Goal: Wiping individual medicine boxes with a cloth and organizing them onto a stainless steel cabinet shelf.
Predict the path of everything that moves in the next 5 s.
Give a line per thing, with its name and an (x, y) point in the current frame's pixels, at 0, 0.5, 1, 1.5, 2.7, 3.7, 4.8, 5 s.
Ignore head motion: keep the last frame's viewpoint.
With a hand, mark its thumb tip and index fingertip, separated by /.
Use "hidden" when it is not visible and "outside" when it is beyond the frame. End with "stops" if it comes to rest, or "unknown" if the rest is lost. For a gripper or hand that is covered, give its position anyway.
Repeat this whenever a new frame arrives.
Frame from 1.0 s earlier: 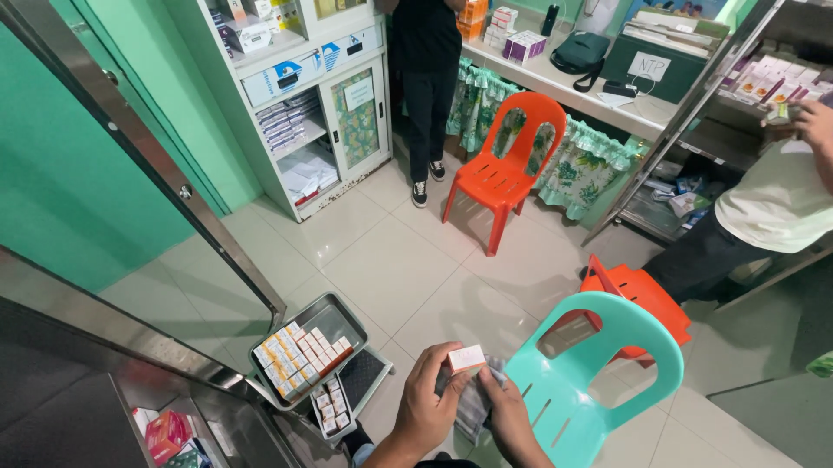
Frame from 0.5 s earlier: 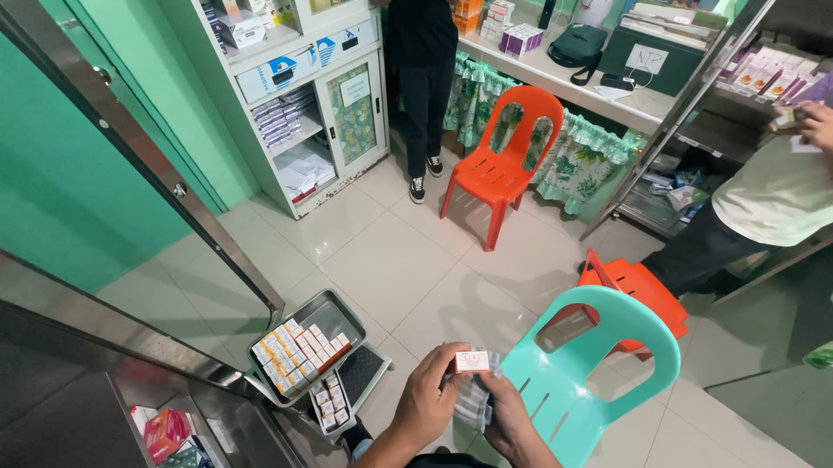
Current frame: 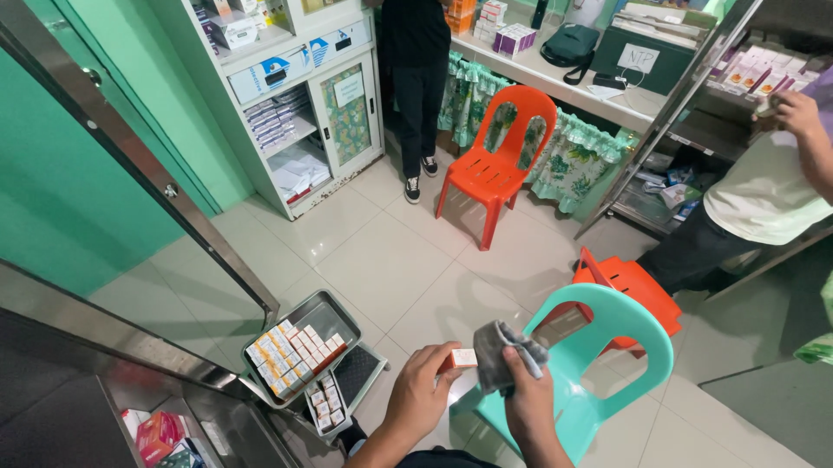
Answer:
small white and orange medicine box: (461, 359) (443, 340) (403, 349) (314, 347) (209, 309) outside hidden hidden
gray checked cloth: (501, 355) (488, 356) (449, 358) (339, 342) (274, 322) (16, 243) outside outside
left hand: (458, 369)/(460, 347) (445, 350)/(437, 330) (409, 360)/(396, 340) (322, 356)/(311, 333) (206, 319)/(203, 302) outside unknown
right hand: (505, 351)/(504, 338) (487, 365)/(472, 339) (457, 337)/(451, 338) (357, 355)/(326, 339) (268, 307)/(267, 306) (58, 229)/(10, 229) outside outside

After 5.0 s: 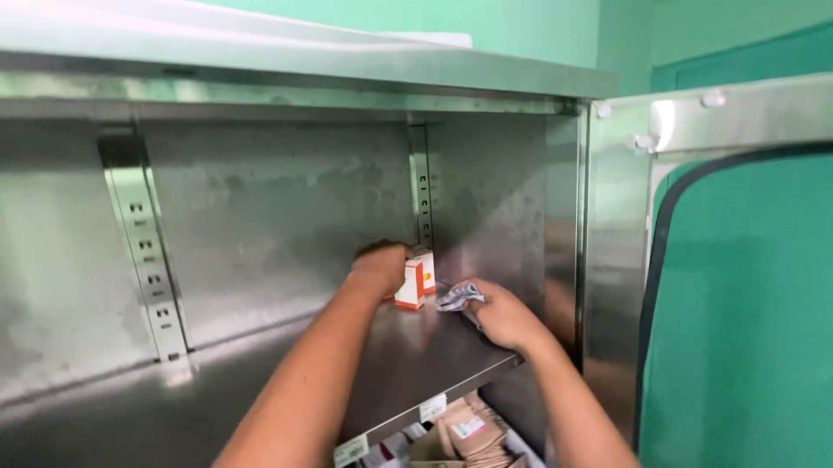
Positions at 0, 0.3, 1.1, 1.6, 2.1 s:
small white and orange medicine box: (410, 285) (409, 281) (401, 272) (406, 266) (406, 263)
left hand: (404, 270)/(404, 268) (412, 269)/(408, 263) (402, 254)/(404, 234) (407, 309)/(396, 303) (418, 308)/(407, 313)

